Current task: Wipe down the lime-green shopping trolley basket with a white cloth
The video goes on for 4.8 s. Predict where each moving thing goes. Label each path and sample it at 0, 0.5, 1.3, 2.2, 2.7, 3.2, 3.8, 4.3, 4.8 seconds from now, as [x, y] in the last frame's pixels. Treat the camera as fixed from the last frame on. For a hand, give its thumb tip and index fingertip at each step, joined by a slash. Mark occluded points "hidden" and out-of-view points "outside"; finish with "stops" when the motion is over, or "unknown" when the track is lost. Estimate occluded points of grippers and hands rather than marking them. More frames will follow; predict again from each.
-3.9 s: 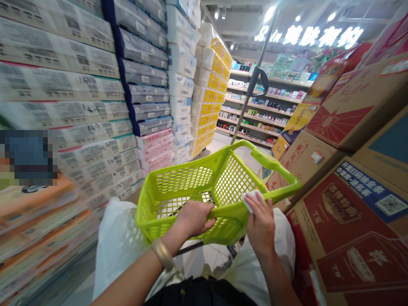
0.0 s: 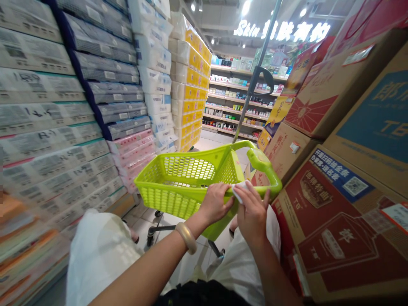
lime-green shopping trolley: [203, 184] [199, 182] [189, 186] [189, 187] [189, 187] [188, 187] [194, 184] [193, 175] [192, 175]
white cloth: [240, 190] [250, 195] [251, 203] [260, 195] [247, 206] [257, 202] [233, 210] [217, 193] [218, 177]
left hand: [234, 196]/[232, 191] [219, 194]/[218, 198] [203, 203]/[205, 205] [203, 206]/[204, 207] [204, 206]/[205, 206] [202, 205]/[203, 210] [176, 185]/[179, 198] [215, 215]/[199, 207] [209, 209]/[190, 205]
right hand: [245, 199]/[234, 191] [251, 206]/[240, 198] [247, 212]/[240, 203] [266, 203]/[259, 195] [247, 219]/[239, 211] [261, 210]/[252, 203] [240, 221]/[230, 214] [228, 195]/[214, 189] [217, 178]/[208, 175]

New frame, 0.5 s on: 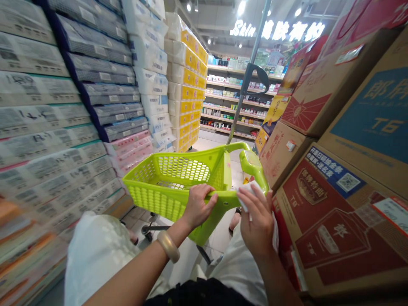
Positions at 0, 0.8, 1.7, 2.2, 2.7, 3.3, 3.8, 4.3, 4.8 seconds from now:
lime-green shopping trolley: [196, 182] [186, 186] [186, 187] [186, 187] [185, 187] [191, 184] [190, 175] stops
white cloth: [246, 194] [247, 201] [256, 193] [243, 204] [252, 200] [229, 208] [213, 192] [215, 177] [228, 180]
left hand: [216, 193]/[215, 197] [200, 202]/[203, 204] [200, 205]/[202, 206] [201, 205]/[203, 206] [199, 205]/[200, 210] [172, 185]/[176, 198] [211, 214]/[196, 207] [206, 208]/[187, 205] [203, 210]/[186, 206]
right hand: [248, 205]/[237, 196] [243, 210]/[236, 202] [261, 201]/[255, 193] [244, 217]/[235, 209] [257, 207]/[248, 201] [236, 219]/[225, 212] [224, 194]/[210, 189] [213, 177]/[205, 174] [224, 184]/[216, 176]

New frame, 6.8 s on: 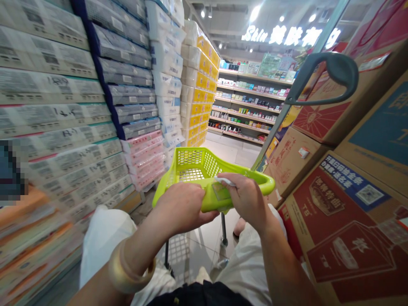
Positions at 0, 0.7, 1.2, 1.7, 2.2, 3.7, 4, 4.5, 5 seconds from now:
lime-green shopping trolley: [203, 176] [201, 176] [202, 176] [202, 176] [201, 176] [201, 176] [201, 176] [199, 178] [195, 173]
white cloth: [224, 181] [217, 200] [246, 194] [248, 197] [238, 201] [232, 195] [212, 205] [241, 195] [250, 190]
left hand: [217, 210]/[199, 207] [216, 211]/[200, 207] [214, 212]/[196, 207] [214, 211]/[196, 207] [214, 211]/[196, 207] [213, 212]/[196, 208] [212, 211]/[196, 209] [198, 202]/[183, 198] [231, 210]/[231, 177]
right hand: [226, 180]/[216, 178] [229, 201]/[213, 193] [247, 200]/[238, 188] [247, 206]/[239, 192] [239, 211]/[229, 197] [236, 206]/[224, 192] [224, 214]/[210, 200] [247, 202]/[239, 191] [247, 198]/[238, 186]

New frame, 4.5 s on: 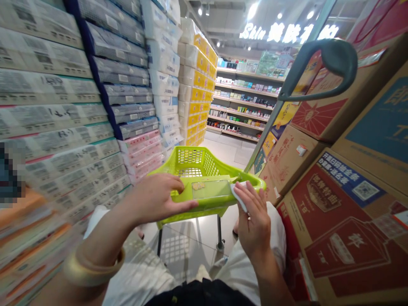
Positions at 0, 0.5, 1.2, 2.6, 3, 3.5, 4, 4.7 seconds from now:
white cloth: [238, 193] [248, 188] [234, 190] [249, 197] [247, 204] [245, 197] [236, 208] [221, 201]
left hand: [196, 201]/[180, 197] [229, 209]/[228, 175] [224, 203]/[221, 181] [209, 182]/[210, 182] [203, 186]/[206, 183] [195, 185]/[199, 185] [196, 187]/[201, 185] [200, 188]/[205, 187]
right hand: [245, 200]/[237, 189] [245, 196]/[236, 184] [239, 196]/[228, 186] [247, 204]/[238, 192] [246, 210]/[239, 202] [249, 205]/[241, 198] [237, 215]/[227, 209] [224, 202]/[213, 195]

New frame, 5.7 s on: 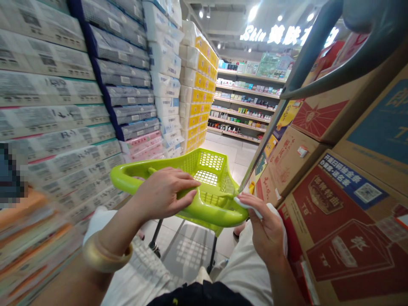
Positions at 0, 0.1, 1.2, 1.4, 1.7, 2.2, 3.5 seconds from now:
lime-green shopping trolley: [196, 184] [196, 183] [189, 175] [188, 175] [189, 175] [192, 176] [204, 182]
white cloth: [244, 201] [238, 210] [228, 213] [234, 205] [230, 205] [228, 204] [194, 196]
left hand: [197, 191]/[202, 188] [195, 191]/[200, 188] [230, 229]/[212, 219] [228, 225]/[212, 215] [222, 230]/[204, 219] [204, 232]/[183, 225] [190, 194]/[185, 195]
right hand: [249, 209]/[239, 204] [245, 217]/[235, 213] [236, 221]/[228, 212] [236, 214]/[230, 203] [233, 212]/[226, 203] [226, 205]/[219, 198] [196, 210]/[190, 202]

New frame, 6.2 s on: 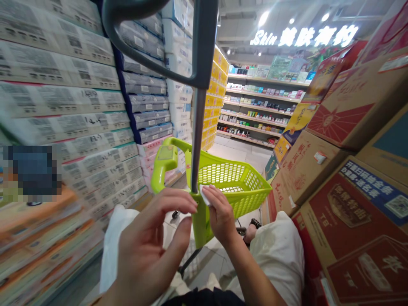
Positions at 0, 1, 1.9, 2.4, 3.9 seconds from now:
lime-green shopping trolley: [215, 183] [217, 182] [216, 185] [212, 186] [199, 187]
white cloth: [205, 195] [218, 193] [213, 208] [202, 213] [202, 201]
right hand: [213, 201]/[203, 189] [220, 201]/[213, 187] [219, 217]/[211, 203] [211, 218]/[201, 205] [210, 209]/[201, 197]

